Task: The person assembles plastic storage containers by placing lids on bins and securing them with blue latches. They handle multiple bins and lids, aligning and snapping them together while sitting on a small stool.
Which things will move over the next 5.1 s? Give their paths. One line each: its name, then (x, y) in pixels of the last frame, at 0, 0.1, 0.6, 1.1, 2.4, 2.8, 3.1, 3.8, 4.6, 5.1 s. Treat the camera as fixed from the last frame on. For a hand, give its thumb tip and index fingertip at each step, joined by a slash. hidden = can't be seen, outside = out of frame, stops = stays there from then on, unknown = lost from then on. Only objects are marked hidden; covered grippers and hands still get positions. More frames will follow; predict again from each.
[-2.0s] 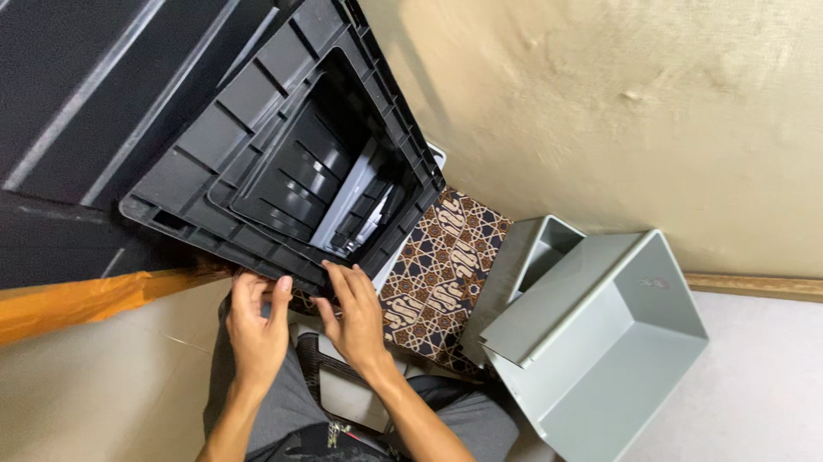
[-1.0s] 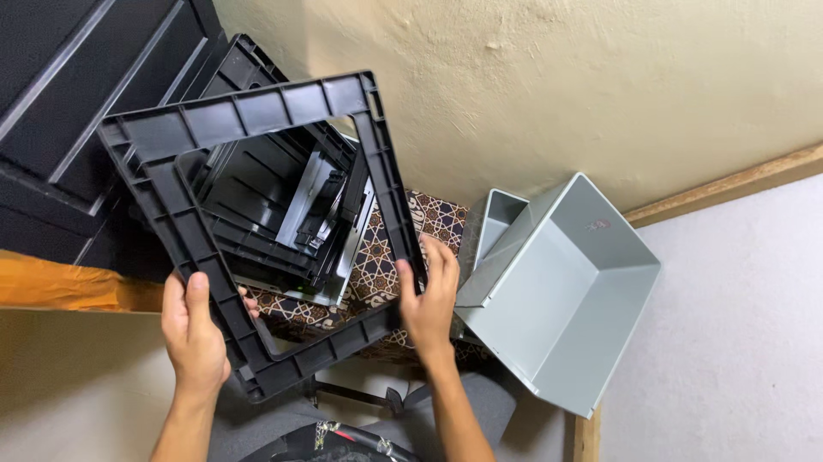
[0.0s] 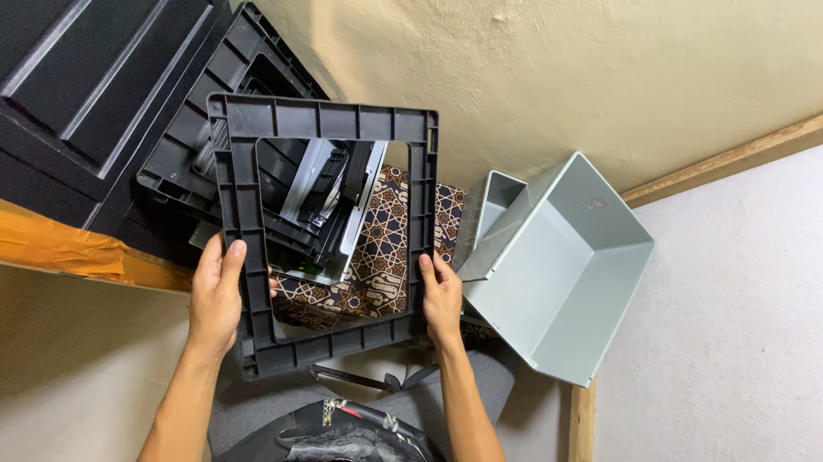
black plastic rectangular frame: (331, 236) (335, 224) (369, 253) (366, 265) (375, 259) (367, 271) (358, 262) (395, 260) (411, 255) (418, 251)
left hand: (239, 243)/(253, 233) (241, 240)/(251, 221) (250, 266)/(261, 231) (261, 276)/(262, 239) (264, 262)/(261, 223) (240, 271)/(271, 232) (249, 293)/(262, 234) (338, 310)/(335, 265) (366, 353)/(375, 320) (358, 336)/(385, 313)
right hand: (423, 255)/(415, 245) (427, 251)/(422, 238) (461, 249)/(463, 221) (467, 265)/(477, 233) (481, 294)/(495, 276) (444, 318)/(460, 311) (442, 340)/(432, 326) (382, 375)/(390, 336) (394, 348)/(401, 318) (402, 342)/(410, 313)

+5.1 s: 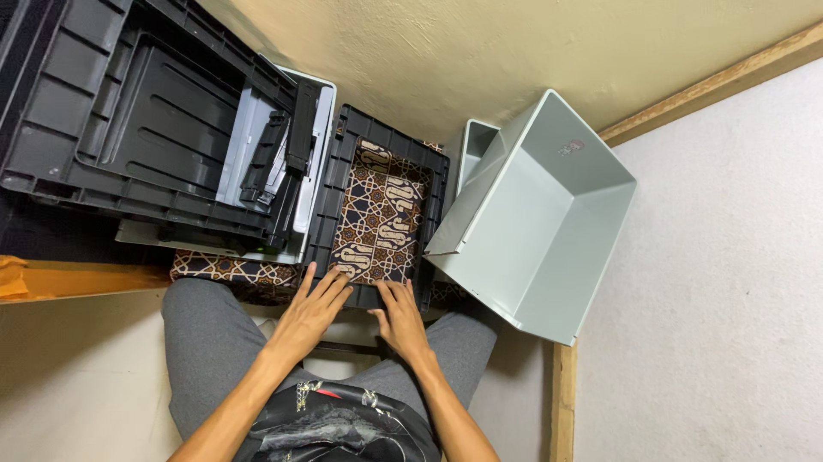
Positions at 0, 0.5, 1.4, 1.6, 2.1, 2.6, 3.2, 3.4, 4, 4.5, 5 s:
black plastic rectangular frame: (378, 214) (371, 215) (371, 205) (372, 202) (373, 201) (372, 200) (371, 199) (371, 199) (370, 198) (371, 196) (381, 202)
left hand: (322, 311)/(348, 284) (320, 314)/(346, 282) (323, 289)/(340, 264) (323, 285)/(340, 261) (324, 283)/(340, 261) (327, 281)/(339, 262) (333, 279)/(339, 261) (326, 279)/(339, 260) (326, 279)/(338, 259) (336, 279)/(339, 258) (386, 266)/(386, 240)
right hand: (373, 311)/(378, 280) (373, 306)/(376, 277) (368, 284)/(371, 257) (369, 280)/(373, 253) (370, 282)/(373, 254) (370, 281)/(372, 254) (369, 280)/(372, 253) (369, 279)/(371, 253) (368, 279)/(370, 253) (368, 279)/(377, 247) (465, 307)/(476, 293)

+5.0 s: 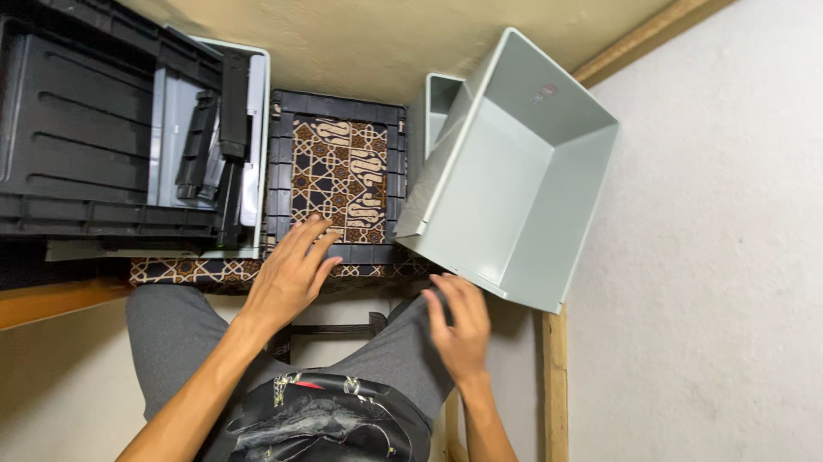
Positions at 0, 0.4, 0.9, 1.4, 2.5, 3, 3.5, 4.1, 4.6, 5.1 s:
gray-green bin with sticker: (512, 173) (513, 177) (507, 177) (509, 174) (376, 136) (355, 150) (354, 184) (386, 209) (371, 219) (363, 219)
left hand: (337, 261)/(334, 233) (430, 262)/(425, 214) (475, 221)/(450, 181) (455, 211)/(451, 182) (267, 241)/(258, 198) (250, 247)/(238, 211) (243, 246)/(230, 200) (254, 245)/(234, 162) (225, 194)/(251, 162) (253, 194)/(256, 175)
right hand: (429, 295)/(438, 279) (562, 304)/(587, 292) (567, 280)/(587, 271) (575, 278)/(567, 267) (469, 252)/(474, 228) (446, 249)/(449, 228) (459, 251)/(466, 220) (519, 223)/(507, 197) (483, 197)/(470, 183) (469, 205)/(467, 188)

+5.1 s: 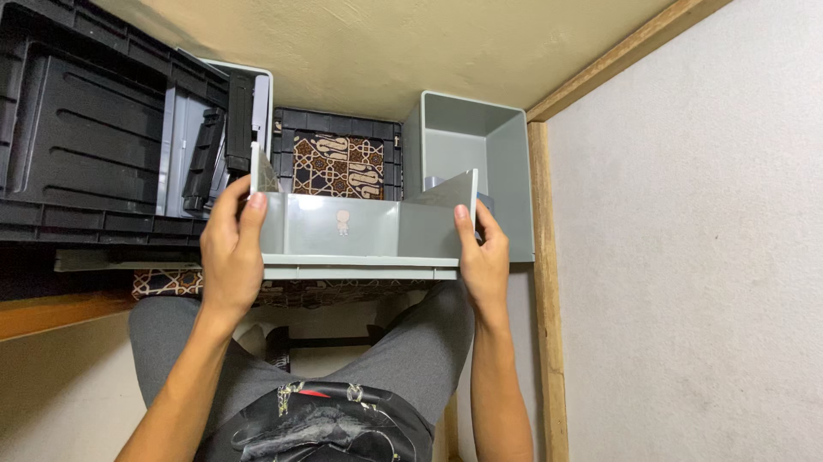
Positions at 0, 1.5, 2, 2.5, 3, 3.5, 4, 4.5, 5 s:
gray-green bin with sticker: (360, 228) (307, 243) stops
gray lid panel with blue latch: (450, 190) (450, 190) (536, 228) (532, 223) (539, 217) (643, 228) (757, 294) (521, 272) (384, 173)
left hand: (256, 197)/(260, 182) (471, 300)/(478, 278) (446, 284)/(463, 260) (449, 284)/(463, 263) (458, 287)/(482, 270) (502, 301)/(531, 281) (509, 310)/(499, 241) (355, 251)/(308, 159) (270, 157)/(233, 100)
right hand: (459, 210)/(457, 195) (481, 275)/(478, 268) (463, 272)/(466, 264) (456, 269)/(471, 265) (460, 273)/(465, 269) (498, 279)/(503, 262) (533, 310)/(572, 284) (528, 277)/(593, 249) (492, 201)/(523, 162)

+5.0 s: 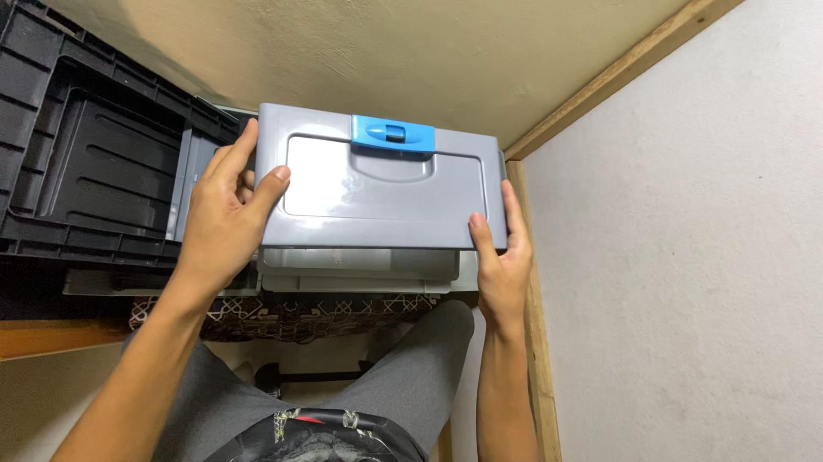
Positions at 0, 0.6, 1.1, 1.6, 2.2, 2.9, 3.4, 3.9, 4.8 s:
gray lid panel with blue latch: (382, 184) (362, 194) (361, 202) (361, 215) (354, 221) stops
left hand: (284, 177)/(255, 131) (264, 168)/(246, 152) (251, 174)/(247, 160) (253, 192)/(246, 174) (302, 293)/(245, 195) (295, 304)/(245, 228) (298, 302)/(253, 238) (291, 302)/(255, 237) (290, 303)/(251, 234)
right hand: (474, 215)/(501, 184) (441, 210)/(467, 186) (440, 223)/(466, 200) (443, 241)/(468, 215) (448, 257)/(468, 228) (411, 291)/(442, 242) (412, 289)/(444, 251) (411, 288)/(441, 250) (301, 285)/(303, 248)

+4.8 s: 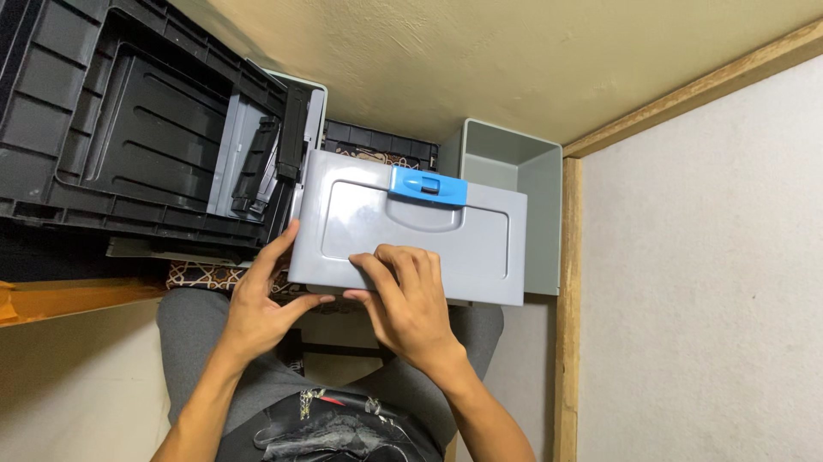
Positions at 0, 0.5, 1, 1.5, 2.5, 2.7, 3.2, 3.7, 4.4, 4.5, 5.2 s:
left hand: (327, 302)/(295, 224) (319, 298)/(286, 229) (310, 295)/(308, 252) (317, 306)/(310, 254) (313, 269)/(296, 237) (314, 272)/(297, 240) (356, 221)/(323, 159) (351, 189)/(337, 138) (340, 188)/(310, 145) (338, 188)/(311, 151) (331, 189)/(309, 160)
right hand: (348, 293)/(358, 256) (346, 301)/(351, 262) (349, 301)/(352, 265) (390, 294)/(406, 262) (503, 289)/(510, 256) (498, 288)/(515, 257) (519, 234)/(524, 214) (512, 213)/(504, 200) (507, 206)/(483, 195) (508, 204)/(483, 196) (510, 192)/(492, 209)

